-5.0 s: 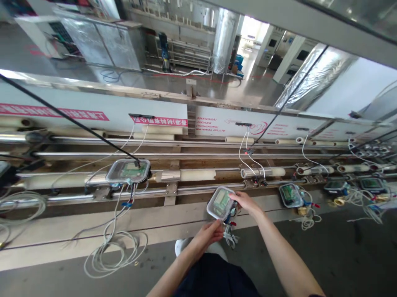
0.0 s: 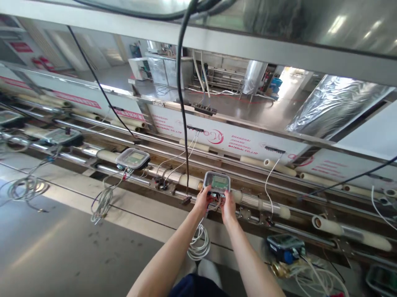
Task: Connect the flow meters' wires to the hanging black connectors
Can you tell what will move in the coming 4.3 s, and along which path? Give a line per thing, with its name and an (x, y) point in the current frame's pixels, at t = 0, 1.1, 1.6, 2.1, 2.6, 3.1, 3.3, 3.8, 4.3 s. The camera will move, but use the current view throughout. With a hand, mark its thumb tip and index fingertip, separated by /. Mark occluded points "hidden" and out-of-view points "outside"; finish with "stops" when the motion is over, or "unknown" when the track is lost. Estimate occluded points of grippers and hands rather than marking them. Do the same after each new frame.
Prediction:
flow meter with clear lid: (285, 246) (285, 246) (285, 246) (287, 240) (295, 244) (324, 223) (325, 222) (314, 211) (306, 207)
cream pipe with metal sleeve: (262, 205) (256, 202) (256, 197) stops
cream pipe with metal sleeve: (352, 233) (352, 233) (352, 233) (352, 233) (352, 233) (352, 233) (352, 233) (352, 233) (348, 226)
left hand: (211, 187)/(211, 189) (211, 189)/(212, 189) (207, 197)/(208, 196) (246, 250)/(241, 249) (292, 246)/(299, 256) (329, 234)/(315, 229) (329, 231)/(315, 226) (312, 219)/(306, 217) (303, 216)/(302, 214)
right hand: (227, 191)/(224, 191) (286, 207)/(284, 212) (310, 230)/(308, 233) (310, 235)/(313, 250) (305, 240)/(308, 251) (340, 234)/(327, 228) (339, 231)/(328, 226) (333, 222)/(318, 215) (364, 223)/(358, 219)

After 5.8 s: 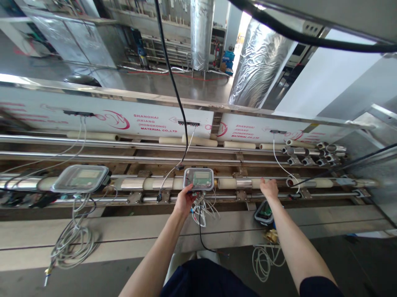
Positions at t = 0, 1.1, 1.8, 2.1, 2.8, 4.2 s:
flow meter with clear lid: (264, 213) (265, 209) (268, 207) (293, 204) (294, 181) (284, 183)
left hand: (191, 188)/(192, 186) (248, 229)/(242, 232) (274, 214)/(284, 223) (303, 214)/(303, 219) (308, 191)/(298, 189) (293, 191)/(285, 187)
right hand: (262, 179)/(270, 181) (278, 199)/(281, 213) (281, 203)/(282, 210) unknown

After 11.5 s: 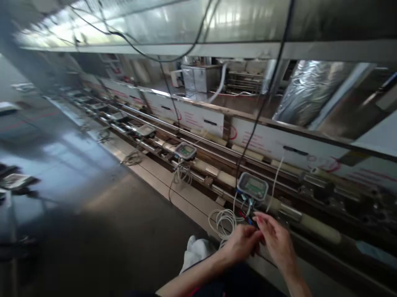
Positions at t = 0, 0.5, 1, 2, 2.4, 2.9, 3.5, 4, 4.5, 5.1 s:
black connector on black cable: hidden (241, 193) (241, 193) (241, 193) (241, 193) (232, 190) (241, 216) (247, 221) (248, 219) (244, 214)
left hand: (264, 235)/(264, 249) (269, 239)/(265, 259) (253, 222)/(250, 224) (256, 227)/(251, 228) (245, 218)/(245, 216) (228, 203)/(235, 190) (237, 223)/(239, 210) (248, 228)/(247, 213) (246, 223)/(239, 211) (243, 219)/(239, 211)
right hand: (260, 222)/(256, 218) (258, 231)/(255, 231) (255, 228)/(250, 229) (260, 243)/(261, 238) (264, 237)/(261, 242) (264, 241)/(261, 247) (262, 228)/(259, 231) (264, 227)/(261, 226) (264, 227)/(261, 226) (261, 229)/(257, 228)

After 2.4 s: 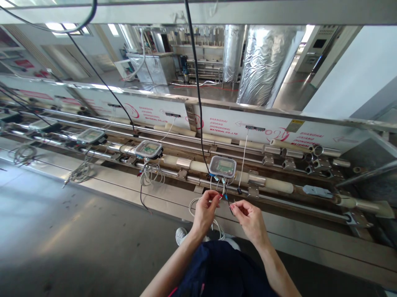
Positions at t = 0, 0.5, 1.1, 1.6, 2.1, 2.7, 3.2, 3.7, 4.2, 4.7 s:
black connector on black cable: (210, 177) (206, 177) (213, 196) (217, 198) (217, 196) (211, 193) (209, 192) (207, 193) (206, 195) (203, 197)
left hand: (216, 196)/(217, 195) (204, 190)/(209, 176) (210, 204)/(210, 192) (219, 204)/(217, 191) (215, 200)/(210, 192) (210, 197)/(209, 192) (214, 198)/(206, 192) (214, 200)/(204, 196) (212, 203)/(202, 198) (210, 204)/(200, 199)
right hand: (232, 206)/(231, 212) (233, 209)/(233, 216) (231, 200)/(230, 203) (230, 198)/(228, 198) (230, 197)/(228, 198) (226, 199)/(224, 200) (222, 199)/(221, 202) (220, 201)/(221, 206) (218, 204)/(219, 209) (216, 202)/(215, 206)

